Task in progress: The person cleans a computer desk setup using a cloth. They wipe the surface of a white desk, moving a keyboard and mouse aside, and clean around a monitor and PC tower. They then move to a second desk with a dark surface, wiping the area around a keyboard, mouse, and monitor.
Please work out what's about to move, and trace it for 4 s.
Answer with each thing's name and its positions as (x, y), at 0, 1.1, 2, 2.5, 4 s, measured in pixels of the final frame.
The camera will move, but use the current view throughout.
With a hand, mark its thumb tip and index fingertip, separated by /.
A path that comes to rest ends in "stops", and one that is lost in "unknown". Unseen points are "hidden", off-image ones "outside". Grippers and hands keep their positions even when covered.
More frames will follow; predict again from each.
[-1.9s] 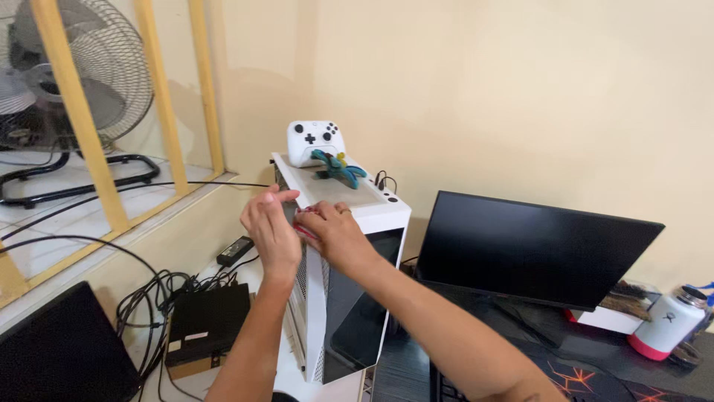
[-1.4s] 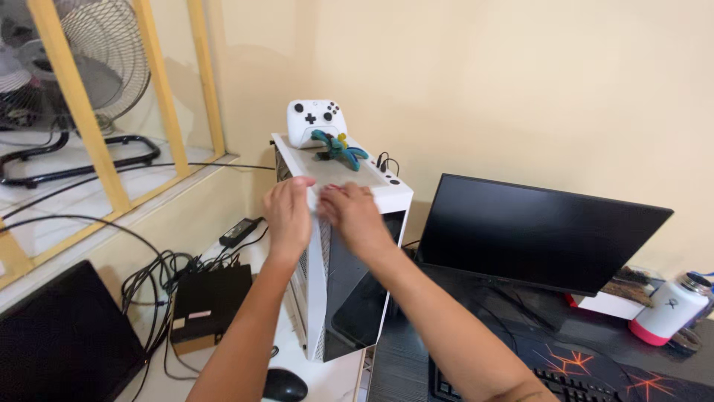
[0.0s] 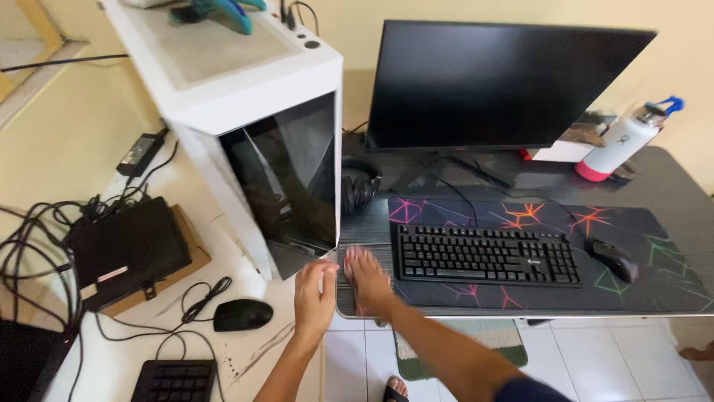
red and white striped cloth: (355, 264) (370, 263) (370, 263) hidden (309, 169)
black headset with microphone: (357, 186) (368, 167) outside outside (234, 29)
left hand: (331, 271)/(333, 268) (351, 189)/(335, 182) (419, 30)/outside (235, 10)/outside (390, 171)/(383, 162)
right hand: (354, 293)/(352, 255) (365, 197)/(371, 162) (383, 53)/outside (227, 40)/outside (314, 175)/(304, 162)

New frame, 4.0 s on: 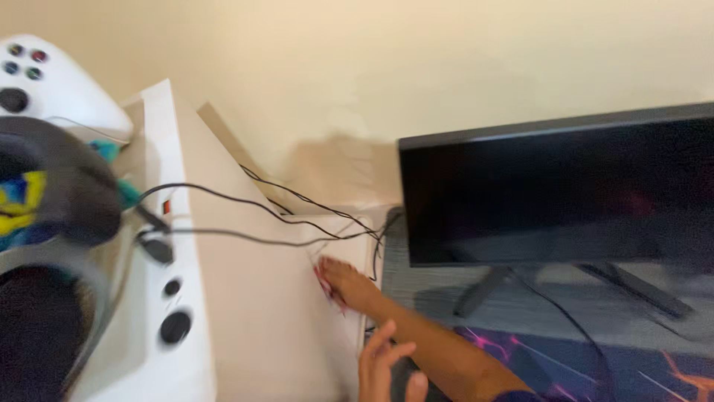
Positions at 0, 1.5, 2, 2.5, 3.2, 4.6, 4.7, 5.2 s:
red and white striped cloth: (328, 284) (397, 390) (388, 367) (411, 253) hidden (387, 401) outside outside
left hand: (414, 363)/(405, 341) outside (421, 369)/(410, 337) (450, 243)/(446, 238) (492, 231)/(489, 217) (428, 399)/(424, 369) outside outside
right hand: (334, 293)/(321, 277) outside/(386, 398) outside outside/(545, 401) (533, 388)/(524, 363) outside outside outside

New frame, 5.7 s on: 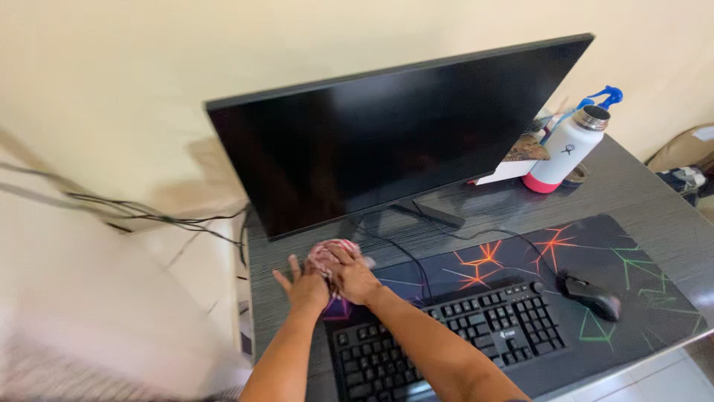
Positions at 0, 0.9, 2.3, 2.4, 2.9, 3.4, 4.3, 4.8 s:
red and white striped cloth: (331, 257) (384, 211) (371, 293) (430, 294) (372, 327) (416, 303) (421, 319) (548, 334)
left hand: (319, 281)/(315, 263) (329, 260)/(322, 246) (334, 264)/(321, 249) (335, 277)/(322, 265) (332, 336)/(327, 326) (325, 340)/(325, 330) (347, 334)/(333, 320) (389, 317)/(388, 304)
right hand: (338, 283)/(329, 269) (372, 228)/(372, 212) (391, 305)/(381, 299) (461, 301)/(454, 305) (375, 344)/(354, 333) (394, 330)/(388, 319) (397, 352)/(407, 334) (527, 354)/(536, 335)

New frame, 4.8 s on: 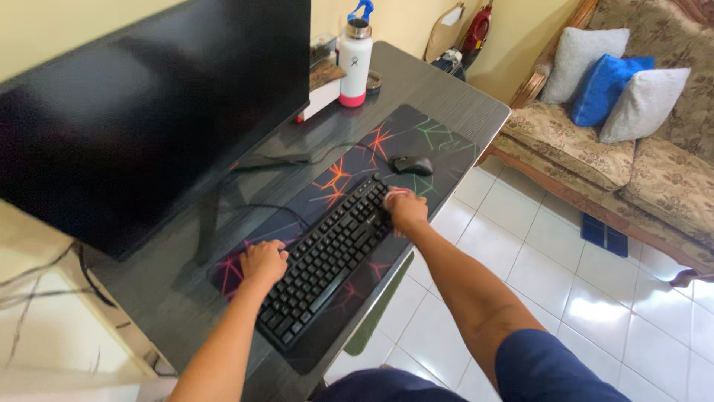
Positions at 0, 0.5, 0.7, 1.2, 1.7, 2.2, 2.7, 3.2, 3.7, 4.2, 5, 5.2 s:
red and white striped cloth: (395, 199) (348, 180) (377, 153) (358, 174) (371, 195) (407, 183) (333, 313) (305, 343) (378, 275) (381, 255) (347, 336) (333, 315)
black full-size keyboard: (327, 260) (327, 260) (327, 260) (327, 260) (327, 260) (327, 260) (328, 248) (329, 237) (322, 247) (341, 241) (334, 240) (334, 240)
left hand: (285, 254)/(281, 247) (295, 241)/(288, 247) (296, 242)/(289, 249) (299, 238)/(290, 248) (298, 237)/(292, 241) (299, 238)/(292, 245) (303, 234)/(290, 240) (289, 244)/(284, 243) (265, 262)/(261, 268) (287, 249)/(282, 254) (222, 272)/(199, 266) (226, 269)/(203, 260)
right hand: (390, 220)/(389, 204) (372, 198)/(363, 183) (377, 170)/(370, 160) (369, 191)/(361, 187) (380, 222)/(369, 210) (403, 195)/(402, 193) (332, 288)/(327, 291) (300, 347)/(286, 343) (384, 249)/(368, 261) (382, 234)/(377, 238) (340, 349)/(345, 332) (320, 353)/(316, 343)

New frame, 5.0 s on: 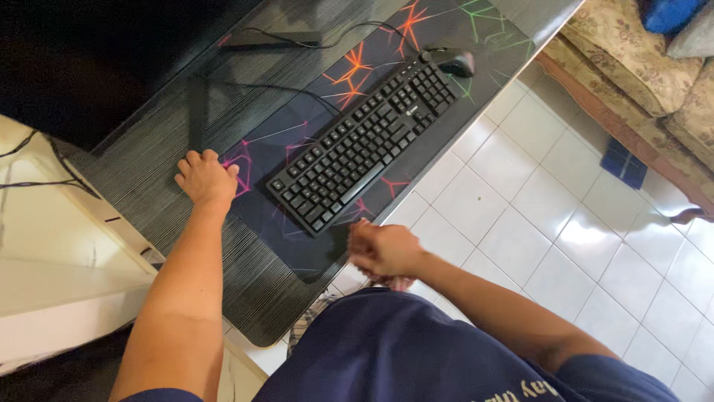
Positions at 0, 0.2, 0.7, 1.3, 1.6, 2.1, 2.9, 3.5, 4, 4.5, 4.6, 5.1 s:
red and white striped cloth: (368, 251) (355, 229) (345, 237) (348, 238) (353, 240) (465, 185) (522, 133) (569, 140) (441, 9) (578, 17) (581, 14) outside
black full-size keyboard: (363, 145) (363, 145) (363, 145) (363, 145) (363, 145) (373, 168) (376, 146) (413, 121) stops
black wired gaming mouse: (453, 63) (453, 63) (453, 63) (453, 63) (453, 63) (453, 63) (453, 63) (480, 46) outside (451, 41) (467, 33) (481, 81)
left hand: (235, 169)/(210, 160) (240, 167)/(214, 154) (241, 167)/(217, 155) (214, 168)/(212, 171) (215, 166)/(213, 167) (393, 188)/(362, 122) (446, 122)/(432, 60) (469, 46)/(484, 20) outside (431, 56)/(452, 13) (448, 38)/(475, 4) (473, 75)/(479, 70)
right hand: (361, 263)/(365, 247) (339, 263)/(336, 254) (331, 280)/(334, 268) (336, 281)/(339, 274) (343, 287)/(341, 277) (498, 179)/(465, 169) (553, 133)/(551, 146) (589, 140)/(577, 129) (439, 32)/(439, 29) (571, 15)/(576, 13) (582, 6)/(576, 14) outside

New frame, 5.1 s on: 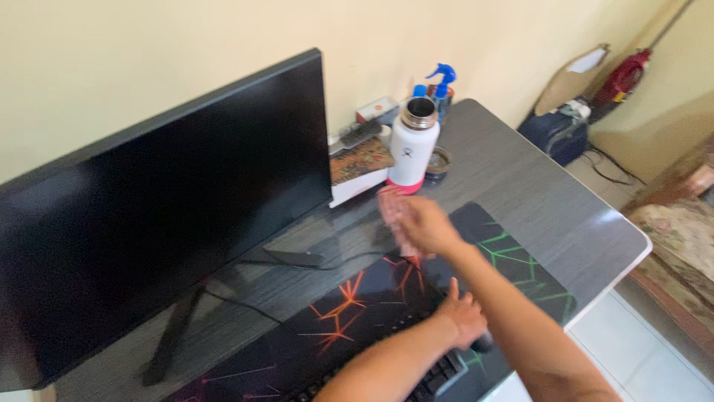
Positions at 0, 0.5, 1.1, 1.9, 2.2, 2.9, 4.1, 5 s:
red and white striped cloth: (396, 216) (312, 231) (433, 202) (320, 286) (432, 243) (457, 207) (463, 143) (587, 217)
black wired gaming mouse: (477, 335) (471, 314) (471, 314) (471, 314) (471, 314) (471, 314) hidden hidden
left hand: (469, 324)/(478, 316) (351, 305)/(355, 292) (272, 289)/(269, 276) (249, 314)/(247, 295) (282, 302)/(278, 281) (330, 277)/(331, 252) (458, 208)/(453, 200) (450, 211)/(443, 211)
right hand: (400, 218)/(399, 203) (300, 243)/(294, 233) (428, 217)/(437, 211) (320, 306)/(323, 273) (357, 268)/(361, 242) (451, 226)/(450, 213) (452, 153)/(448, 139) (589, 226)/(585, 208)

